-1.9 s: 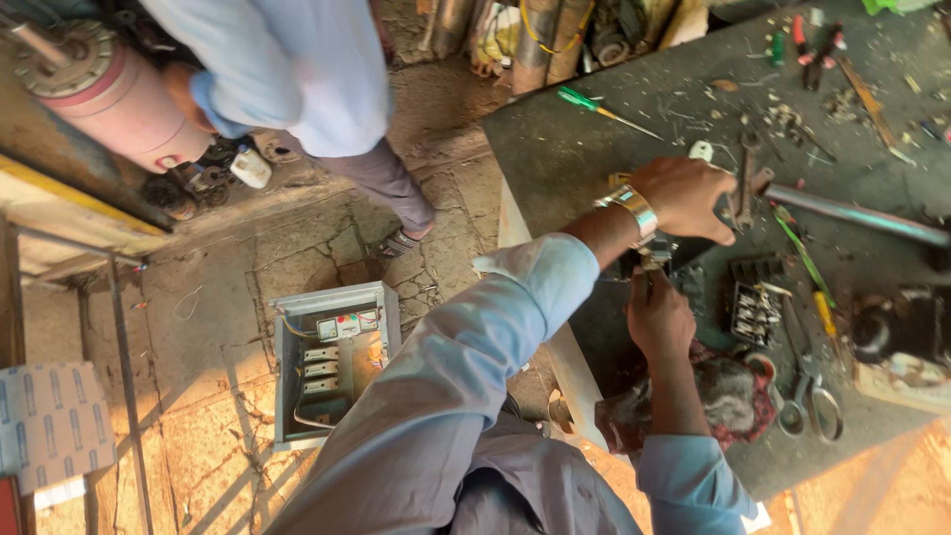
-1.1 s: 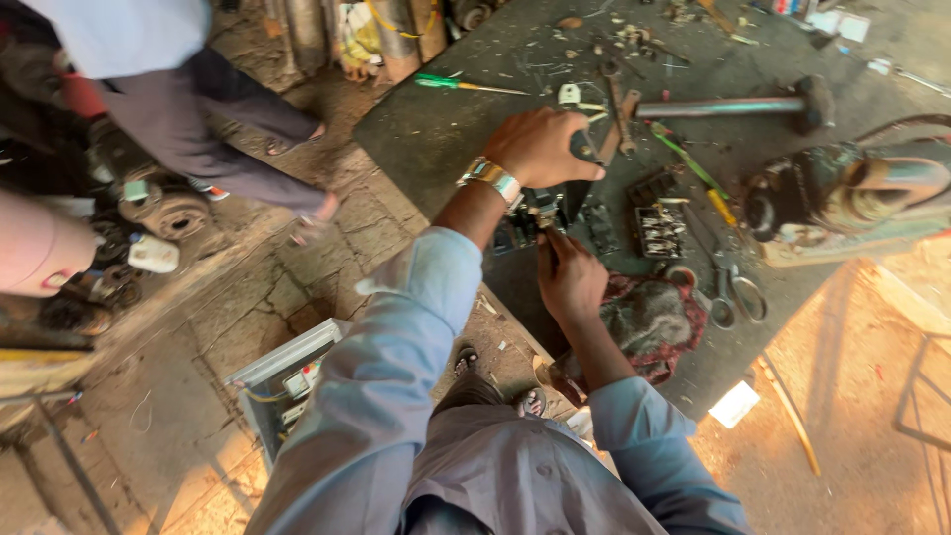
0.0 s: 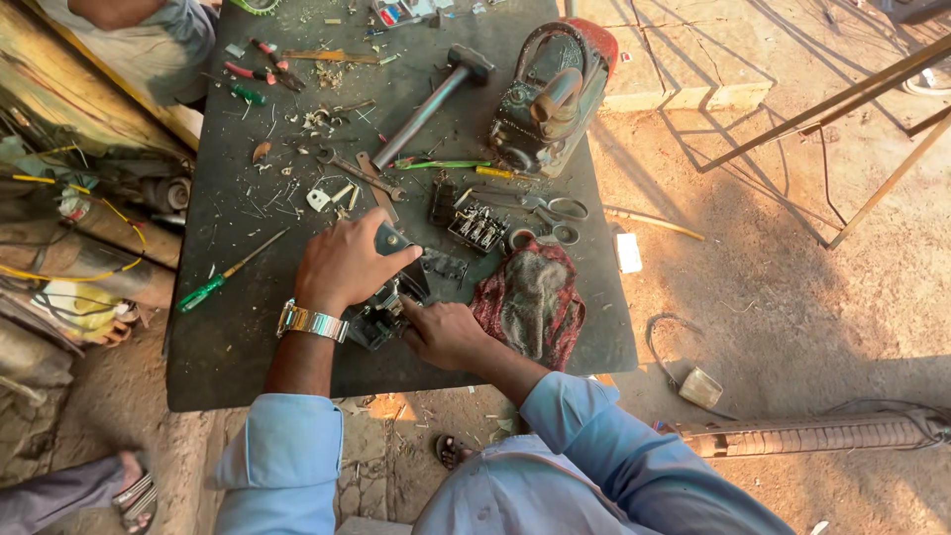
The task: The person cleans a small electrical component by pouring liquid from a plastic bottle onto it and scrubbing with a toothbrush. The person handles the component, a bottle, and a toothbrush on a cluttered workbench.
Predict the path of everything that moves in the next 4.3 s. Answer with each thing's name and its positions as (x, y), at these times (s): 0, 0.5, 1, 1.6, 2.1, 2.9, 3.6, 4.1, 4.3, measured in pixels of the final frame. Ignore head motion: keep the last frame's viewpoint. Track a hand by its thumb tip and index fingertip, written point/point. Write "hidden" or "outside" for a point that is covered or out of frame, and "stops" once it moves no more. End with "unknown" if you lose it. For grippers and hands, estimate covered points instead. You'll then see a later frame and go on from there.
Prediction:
left hand: (417, 251)/(387, 225) (414, 252)/(381, 229) (410, 258)/(376, 216) (409, 255)/(376, 213) (412, 254)/(379, 216) (415, 257)/(381, 239) (408, 264)/(370, 238) (409, 254)/(367, 238) (404, 254)/(359, 216)
right hand: (405, 334)/(405, 294) (403, 331)/(410, 312) (399, 336)/(402, 316) (397, 339)/(404, 321) (399, 337)/(399, 301) (397, 338)/(402, 312) (406, 356)/(388, 307) (407, 343)/(399, 303) (403, 343)/(402, 318)

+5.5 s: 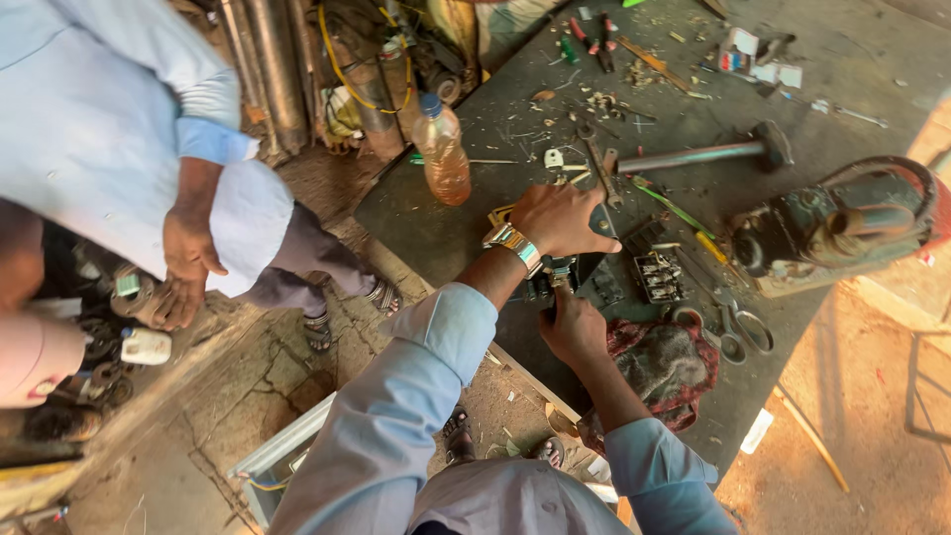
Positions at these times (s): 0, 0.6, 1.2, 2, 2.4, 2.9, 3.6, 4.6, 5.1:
flat metal file: (559, 282) (562, 278) (560, 270) (558, 263) (555, 265) (556, 267) (548, 276) stops
left hand: (613, 250)/(592, 201) (611, 241)/(588, 195) (606, 234)/(577, 196) (604, 230)/(572, 193) (600, 227)/(567, 193) (598, 227)/(559, 200) (599, 234)/(558, 208) (602, 238)/(564, 201) (606, 241)/(560, 214)
right hand: (545, 315)/(556, 289) (549, 310)/(558, 278) (547, 304)/(556, 269) (540, 299)/(554, 271) (538, 298)/(552, 274) (539, 301)/(551, 267) (537, 311)/(548, 277) (542, 307)/(548, 275) (538, 308)/(545, 285)

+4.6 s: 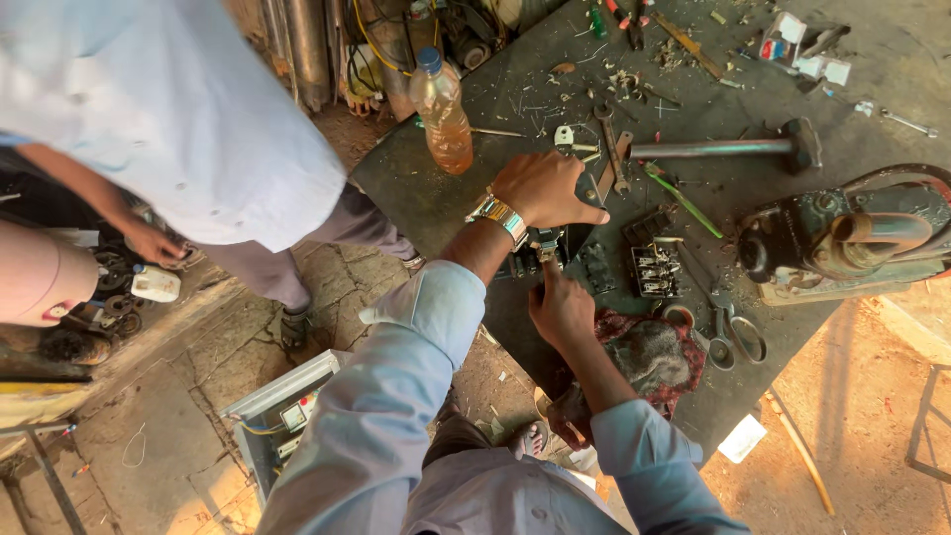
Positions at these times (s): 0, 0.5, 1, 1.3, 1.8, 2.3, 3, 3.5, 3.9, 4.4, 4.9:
dark green metal switch box: (545, 242) (549, 243) (537, 239) (536, 241) (532, 226) (496, 227) (537, 273) (520, 251) (532, 271) (585, 289) (574, 257)
flat metal file: (548, 259) (548, 261) (529, 251) (531, 256) (532, 267) (634, 332) (660, 329) (657, 333) (658, 338) (663, 334) (669, 330)
left hand: (600, 222)/(568, 180) (604, 226)/(562, 193) (589, 221)/(558, 192) (589, 223)/(556, 191) (576, 224)/(544, 190) (475, 226)/(467, 188) (480, 292)/(480, 254) (480, 304)/(482, 270) (492, 269)/(497, 240) (478, 314)/(428, 247) (435, 248)/(404, 209)
right hand: (536, 288)/(547, 256) (532, 289)/(543, 266) (519, 291)/(531, 248) (520, 289)/(531, 254) (533, 322)/(540, 272) (633, 382)/(640, 339) (665, 370)/(664, 331) (664, 375)/(661, 336) (665, 373)/(664, 337) (665, 370)/(666, 340) (669, 369)/(674, 335)

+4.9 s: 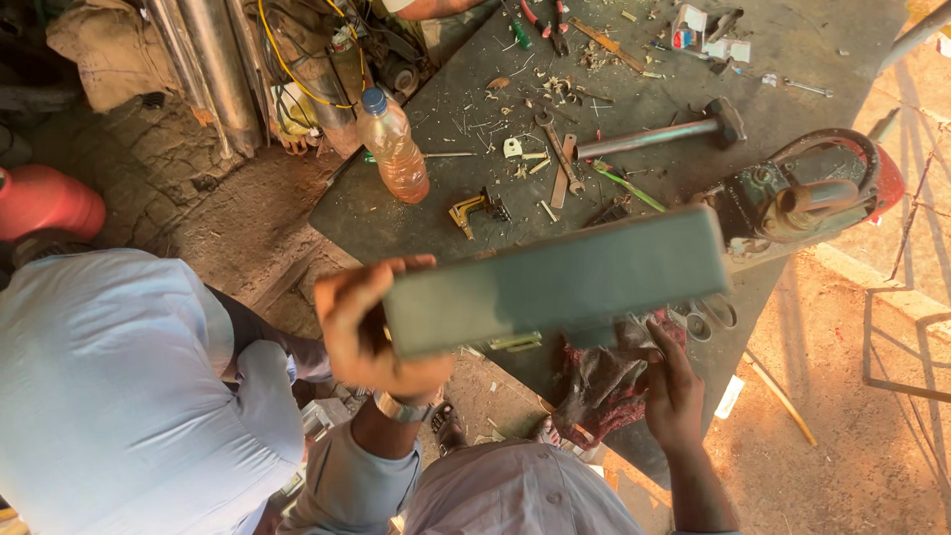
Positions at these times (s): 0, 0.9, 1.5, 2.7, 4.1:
dark green metal switch box: (553, 282) (520, 270) (491, 282) (507, 290) (468, 283)
flat metal file: (648, 322) (645, 320) (617, 333) (672, 325) (567, 278)
left hand: (417, 301)/(378, 268) (428, 286)/(402, 244) (474, 283)/(461, 234) (505, 293)/(509, 223) (414, 282)/(416, 242)
right hand: (657, 361)/(654, 327) (648, 356)/(651, 324) (629, 361)/(626, 326) (677, 352)/(681, 316) (552, 273)/(544, 266)

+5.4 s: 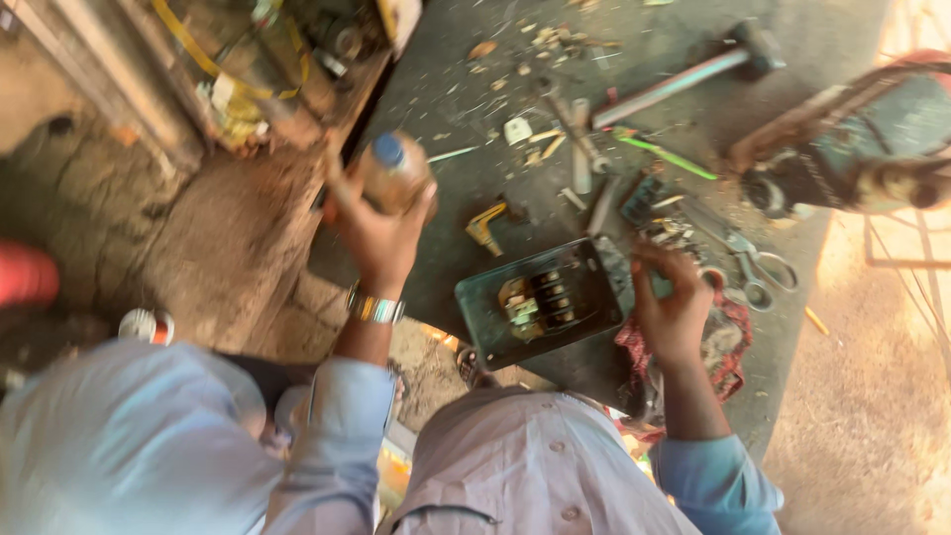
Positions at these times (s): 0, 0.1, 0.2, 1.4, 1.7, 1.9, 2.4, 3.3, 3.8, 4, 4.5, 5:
plastic bottle with blue cap: (394, 175) (403, 194) (435, 193) (923, 391) (912, 389) (902, 370) (791, 313) (738, 298) (782, 320) (761, 325) (712, 323) (716, 318)
black electrical contact block: (669, 238) (669, 238) (669, 238) (685, 243) (688, 251) (694, 233) (557, 286) (559, 330) (613, 361) (604, 368) (559, 331) (556, 322)
left hand: (439, 189)/(327, 136) (459, 203)/(340, 157) (493, 219)/(367, 161) (706, 250)/(670, 202) (713, 244)/(672, 218) (709, 227)/(688, 222) (537, 257)/(589, 230) (544, 379)/(568, 272) (662, 421)/(619, 326) (656, 421)/(614, 326) (567, 405)/(534, 289) (565, 391)/(529, 280)
right hand: (639, 264)/(643, 246) (661, 282)/(660, 276) (671, 286)/(671, 281) (905, 388)/outside (889, 384)/outside (866, 367)/outside (745, 324)/(840, 268) (686, 312)/(762, 265) (757, 359)/(759, 333) (731, 365)/(719, 340) (670, 362)/(644, 327) (673, 355)/(640, 326)

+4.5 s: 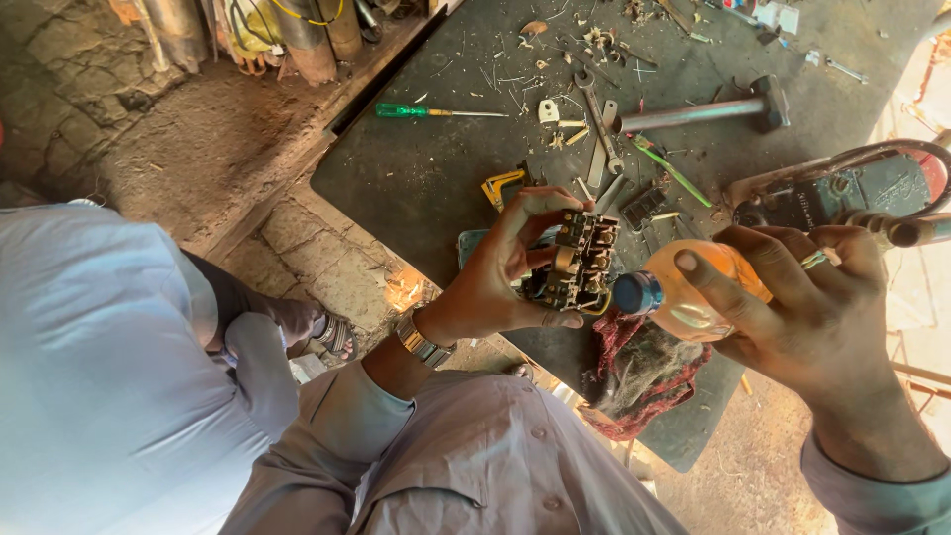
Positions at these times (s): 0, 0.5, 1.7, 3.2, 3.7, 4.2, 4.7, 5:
plastic bottle with blue cap: (713, 290) (715, 282) (752, 273) (755, 260) stops
black electrical contact block: (580, 262) (577, 253) (583, 276) (592, 250) stops
left hand: (576, 329)/(574, 206) (574, 318)/(573, 196) (569, 331)/(588, 218) (583, 317)/(580, 196) (584, 315)/(578, 197) (586, 314)/(574, 199) stops
right hand: (676, 311)/(680, 249) (681, 303)/(676, 248) (714, 300)/(662, 253) (719, 268)/(641, 244) (712, 265)/(640, 249) (706, 265)/(640, 247) (716, 270)/(639, 248) (718, 270)/(639, 251)

